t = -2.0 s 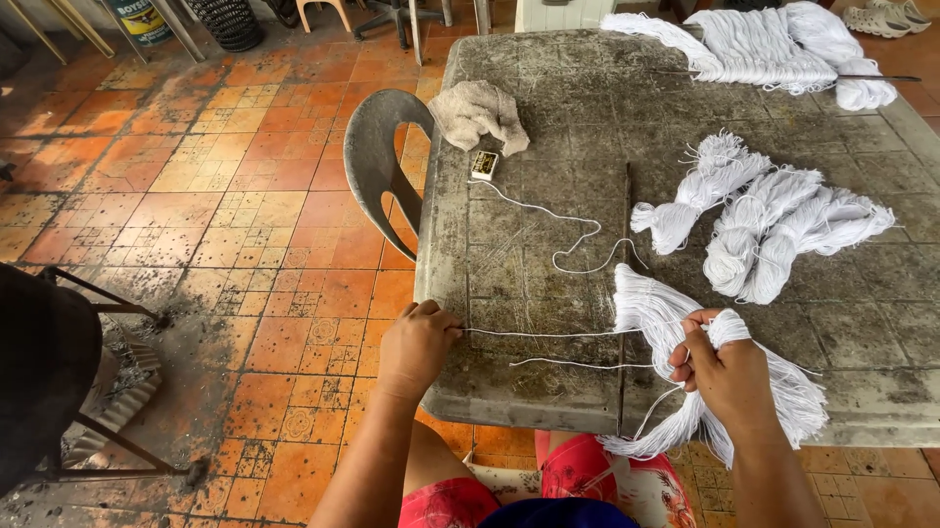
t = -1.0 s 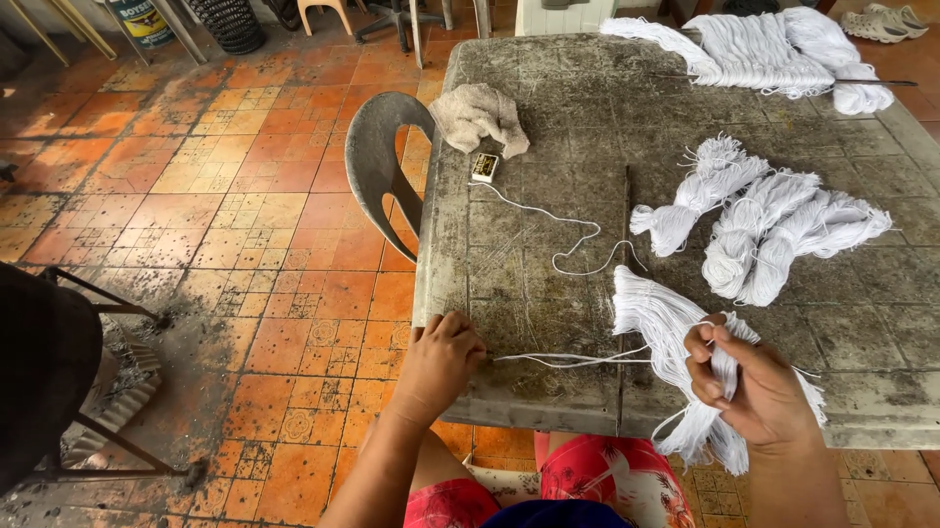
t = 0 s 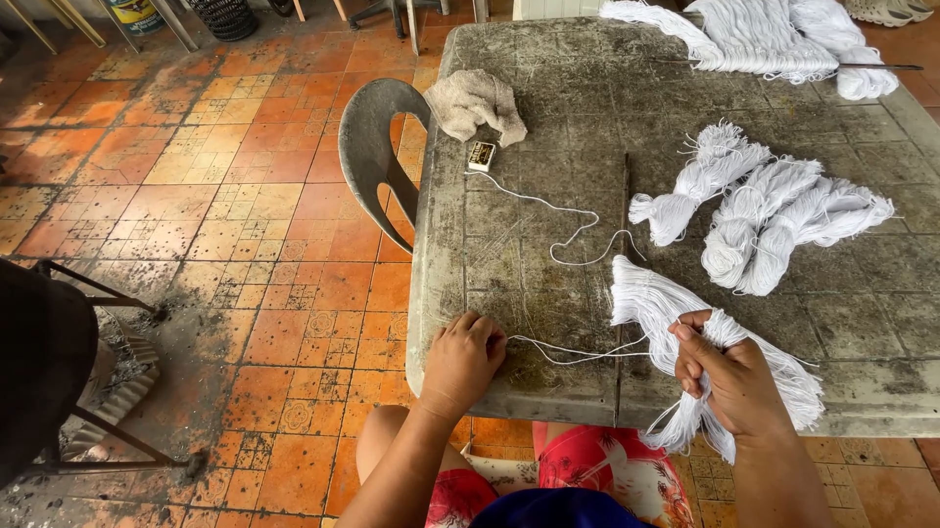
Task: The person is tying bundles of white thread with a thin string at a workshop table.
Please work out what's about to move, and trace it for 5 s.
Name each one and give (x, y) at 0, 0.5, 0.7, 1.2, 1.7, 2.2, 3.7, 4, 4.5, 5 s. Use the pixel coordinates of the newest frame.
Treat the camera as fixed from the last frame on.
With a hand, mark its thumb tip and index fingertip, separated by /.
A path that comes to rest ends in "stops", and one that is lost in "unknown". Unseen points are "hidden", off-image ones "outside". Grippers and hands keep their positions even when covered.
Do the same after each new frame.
thin hank of white thread: (714, 334) (571, 383) (570, 387) (553, 379) (551, 376) (645, 350) (655, 324) (598, 344) (628, 337) (615, 339)
thin white string: (570, 353) (568, 345) (568, 347) (564, 345) (561, 344) (564, 356) (472, 310) (516, 368) (545, 346) (555, 336)
left hand: (499, 339)/(491, 342) (503, 330)/(495, 334) (510, 326)/(501, 330) (521, 323)/(514, 326) (533, 317)/(527, 321) (508, 308)/(510, 304) (324, 302)/(328, 306) (494, 335)/(510, 319) (563, 354)/(565, 346) (549, 341)/(546, 332)
right hand: (681, 331)/(680, 338) (563, 399)/(553, 371) (563, 402)/(549, 356) (549, 395)/(559, 381) (550, 391)/(579, 406) (620, 353)/(615, 354) (605, 331)/(602, 320) (562, 352)/(570, 340) (583, 345)/(573, 334) (568, 352)/(565, 343)

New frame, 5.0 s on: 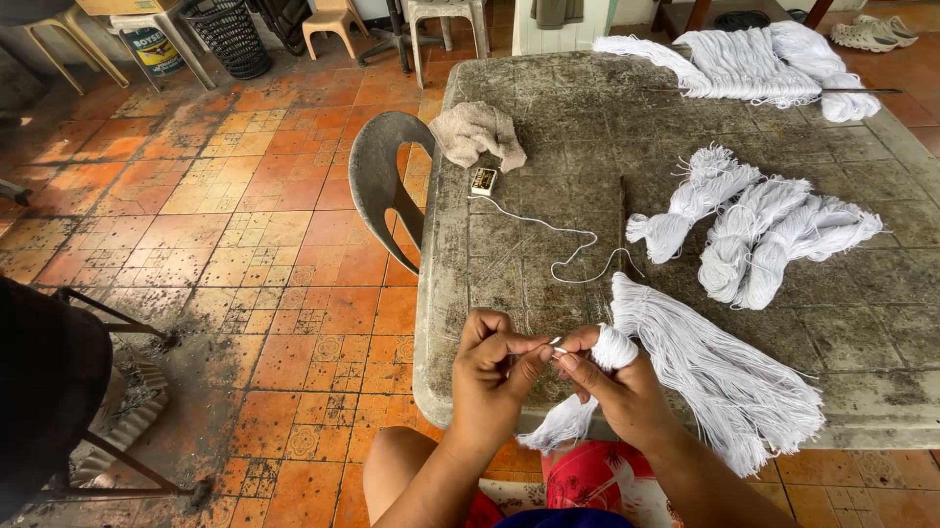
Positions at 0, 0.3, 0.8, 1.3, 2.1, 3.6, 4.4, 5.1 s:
thin hank of white thread: (613, 349) (618, 349) (632, 345) (622, 395) (659, 323) (674, 330) (693, 370) (622, 357)
thin white string: (574, 238) (574, 238) (574, 238) (574, 238) (531, 256) (544, 352) (548, 353) (560, 354)
left hand: (548, 350)/(545, 342) (560, 366)/(558, 358) (556, 363)/(554, 360) (587, 356)/(588, 352) (601, 316)/(606, 314) (473, 341)/(464, 342) (461, 358)/(451, 325) (574, 356)/(589, 337)
right hand: (568, 362)/(565, 353) (568, 355)/(568, 344) (602, 348)/(588, 352) (593, 351)/(592, 326) (616, 339)/(609, 300) (647, 337)/(645, 337) (691, 342)/(672, 351) (581, 356)/(577, 343)

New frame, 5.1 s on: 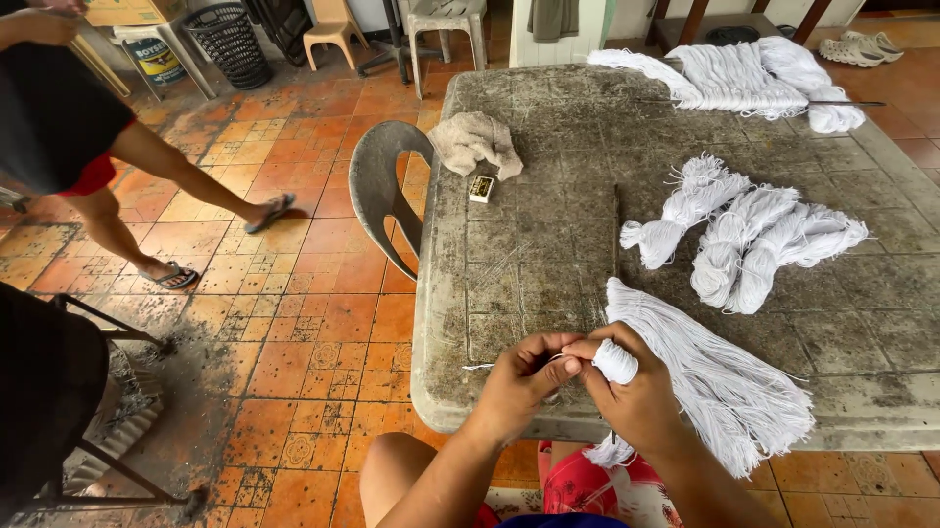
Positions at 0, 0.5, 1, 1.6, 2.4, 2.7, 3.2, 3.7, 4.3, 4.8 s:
stick with white thread fringe: (693, 356) (693, 356) (693, 356) (693, 356) (693, 356) (693, 356) (705, 349) (616, 333) (550, 363) (576, 431)
thin hank of white thread: (615, 361) (585, 402) (614, 356) (629, 344) (589, 413) (604, 355) (912, 323) (670, 363) (646, 444) (635, 423)
thin white string: (555, 358) (534, 379) (563, 360) (558, 355) hidden hidden hidden hidden hidden hidden
left hand: (569, 360)/(583, 342) (574, 384)/(574, 379) (557, 369)/(553, 364) (552, 361)/(551, 357) (584, 390)/(590, 381) (581, 366)/(598, 321) (640, 352)/(595, 364) (561, 342)/(561, 354) (470, 333)/(480, 284) (512, 446)/(579, 435)
right hand: (575, 360)/(572, 347) (566, 369)/(560, 370) (572, 358)/(567, 353) (603, 346)/(591, 347) (566, 439)/(533, 345) (594, 372)/(589, 357) (938, 311)/(938, 319) (667, 380)/(643, 366) (635, 471)/(645, 468) (648, 431)/(633, 429)

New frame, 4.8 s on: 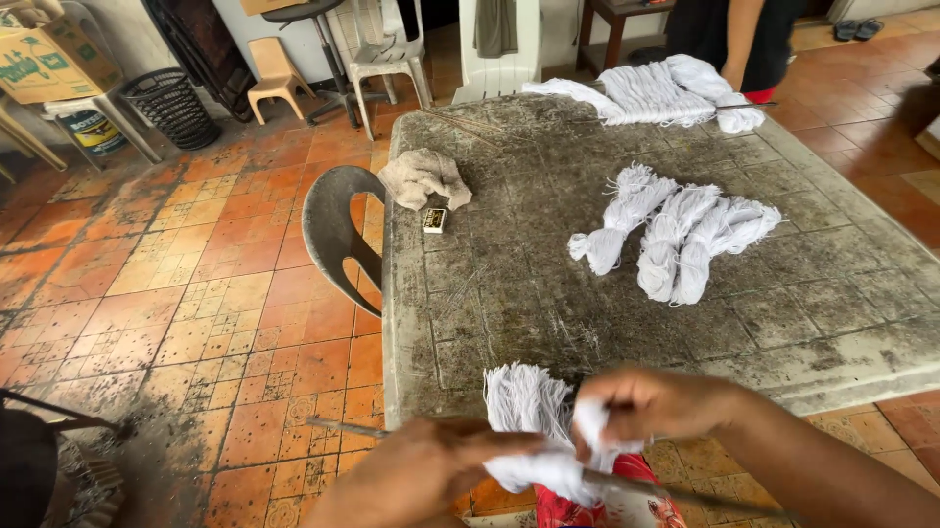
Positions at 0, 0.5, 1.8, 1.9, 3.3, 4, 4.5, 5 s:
stick with white thread fringe: (532, 437) (513, 410) (579, 408) (576, 388) (499, 316) (492, 310) (502, 327) (532, 365)
thin hank of white thread: (593, 422) (675, 346) hidden hidden hidden hidden hidden hidden
left hand: (480, 465)/(539, 442) (459, 408)/(492, 353) (539, 423)/(564, 360) (524, 413)/(547, 340) (490, 257)/(501, 260) (471, 249)/(486, 253) (492, 270)/(494, 252) (529, 359)/(528, 293)
right hand: (605, 428)/(593, 429) (692, 293)/(682, 297) (616, 391)/(605, 367) (641, 371)/(630, 337) (550, 272)/(546, 266) (553, 277)/(549, 275) (531, 298)/(531, 245) (504, 353)/(502, 352)

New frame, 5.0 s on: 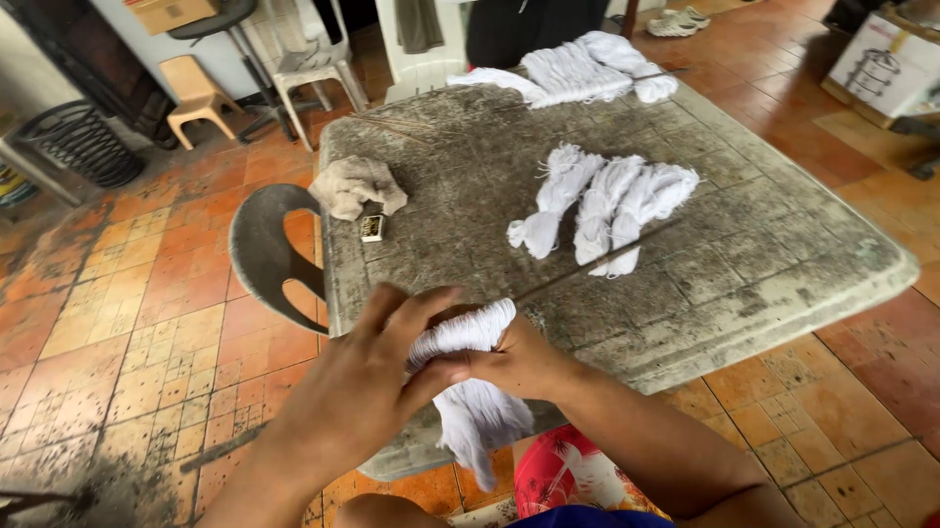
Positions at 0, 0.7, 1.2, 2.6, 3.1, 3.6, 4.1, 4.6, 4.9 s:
stick with white thread fringe: (473, 367) (496, 346) (359, 193) (370, 259) stops
small white thread bundle: (555, 198) (555, 198) (555, 198) (504, 236) (434, 306) (309, 346) (445, 367) (394, 387) (398, 388)
large bunch of white thread bundles: (629, 208) (629, 208) (629, 208) (689, 202) (757, 132) (719, 242) (711, 254) stops
left hand: (457, 365)/(450, 299) (426, 361)/(430, 323) (323, 238)/(325, 233) (465, 224)/(480, 212) (367, 269)/(381, 263) (240, 352)/(245, 316) (384, 358)/(389, 329) (458, 410)/(441, 348) (402, 388)/(409, 377)
right hand: (443, 360)/(441, 359) (592, 446)/(566, 404) (590, 359)/(583, 328) (737, 175)/(738, 157) (803, 117)/(799, 86) (761, 329)/(734, 307) (601, 281)/(585, 262) (469, 398)/(461, 370) (478, 381)/(461, 368)

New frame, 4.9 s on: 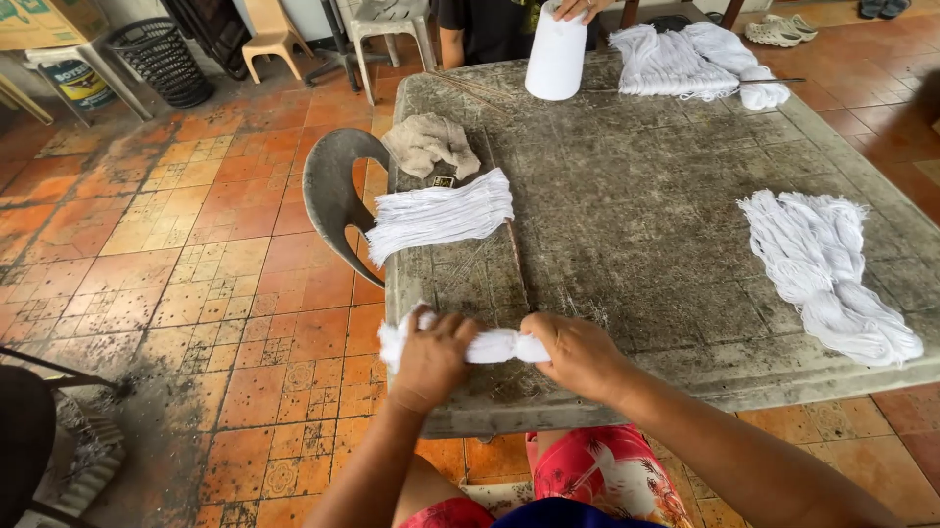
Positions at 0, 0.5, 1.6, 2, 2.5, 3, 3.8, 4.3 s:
stick with white thread fringe: (444, 214) (441, 214) (786, 97) (666, 223) stops
small white thread bundle: (467, 343) (449, 338) (449, 338) (449, 338) (449, 338) (449, 338) (439, 321) (428, 279)
thin white string: hidden hidden hidden hidden hidden hidden (560, 331) (610, 331)
left hand: (466, 344)/(475, 335) (452, 360)/(475, 312) (482, 361)/(485, 321) (483, 361)/(486, 320) (484, 351)/(481, 319) (486, 351)/(480, 319) (466, 317)/(471, 292) (602, 344)/(605, 288)
right hand: (544, 353)/(531, 338) (492, 271)/(508, 242) (858, 141)/(861, 155) (643, 307)/(636, 278) (543, 353)/(539, 347) (548, 344)/(543, 340) (608, 342)/(604, 338) (622, 366)/(620, 364)

